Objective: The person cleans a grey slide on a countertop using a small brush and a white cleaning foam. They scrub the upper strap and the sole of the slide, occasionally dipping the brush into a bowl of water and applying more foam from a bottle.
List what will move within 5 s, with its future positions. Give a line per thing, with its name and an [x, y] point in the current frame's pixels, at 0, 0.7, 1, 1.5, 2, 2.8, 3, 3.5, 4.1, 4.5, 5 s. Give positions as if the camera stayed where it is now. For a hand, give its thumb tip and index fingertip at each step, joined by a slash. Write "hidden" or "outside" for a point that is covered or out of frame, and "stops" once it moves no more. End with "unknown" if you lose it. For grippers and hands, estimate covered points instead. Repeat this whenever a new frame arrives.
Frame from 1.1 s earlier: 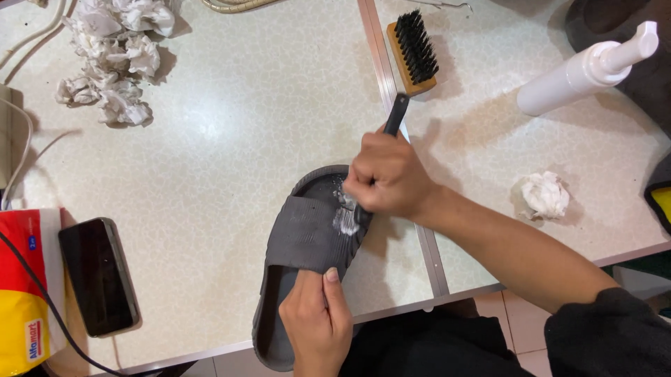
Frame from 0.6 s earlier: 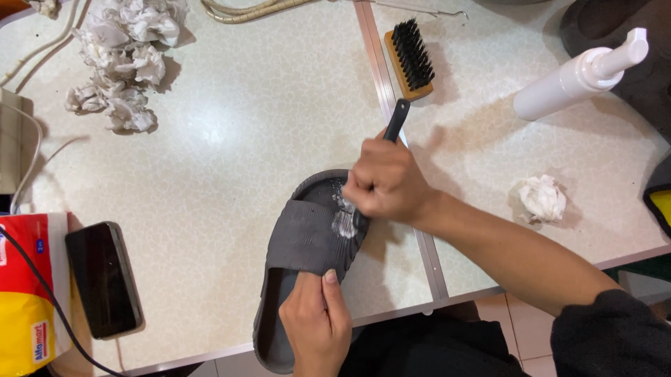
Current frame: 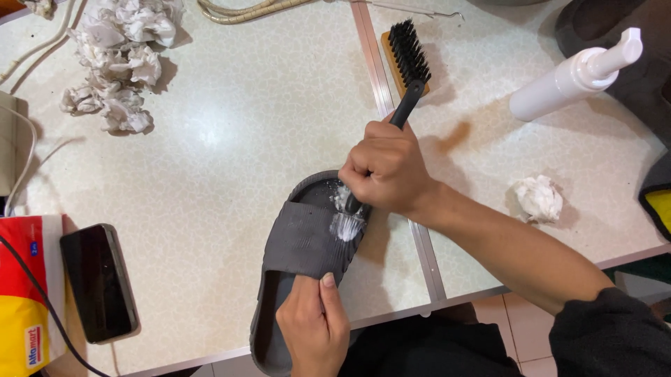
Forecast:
small black long-handled brush: [385, 148] [382, 150] [384, 152] [375, 151] [378, 150] [368, 170] [374, 164] [377, 172] [424, 143] [433, 141] [440, 142]
left hand: [323, 279]/[328, 302] [324, 278]/[326, 304] [323, 279]/[328, 302] [323, 279]/[327, 304] [323, 278]/[327, 303] [324, 276]/[326, 301] [322, 277]/[326, 302] [323, 277]/[326, 301] [308, 283]/[311, 308] [314, 284]/[317, 304] [321, 284]/[319, 299]
right hand: [354, 157]/[372, 182] [348, 165]/[367, 192] [351, 161]/[369, 192] [342, 158]/[362, 187] [343, 156]/[358, 185] [330, 165]/[358, 194] [346, 156]/[369, 187] [352, 167]/[374, 199] [422, 101]/[423, 127] [421, 154]/[405, 136] [434, 144]/[422, 125]

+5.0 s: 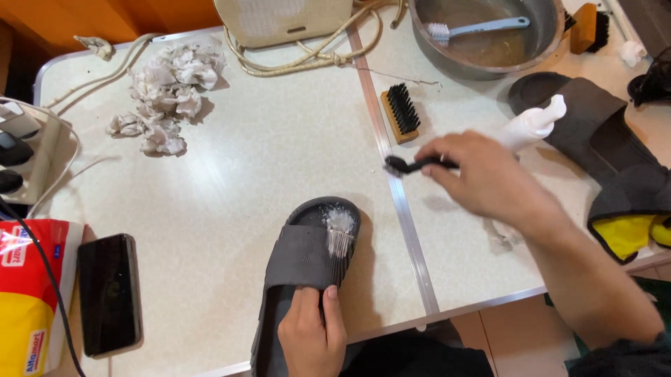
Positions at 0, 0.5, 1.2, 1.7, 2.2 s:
crumpled white tissue: [505, 229] [505, 229] [429, 266] [389, 180] hidden
right hand: [428, 164]/[418, 152] [475, 196]/[475, 176] [429, 280]/[411, 271] [401, 187]/[382, 177] [385, 214]/[361, 205]

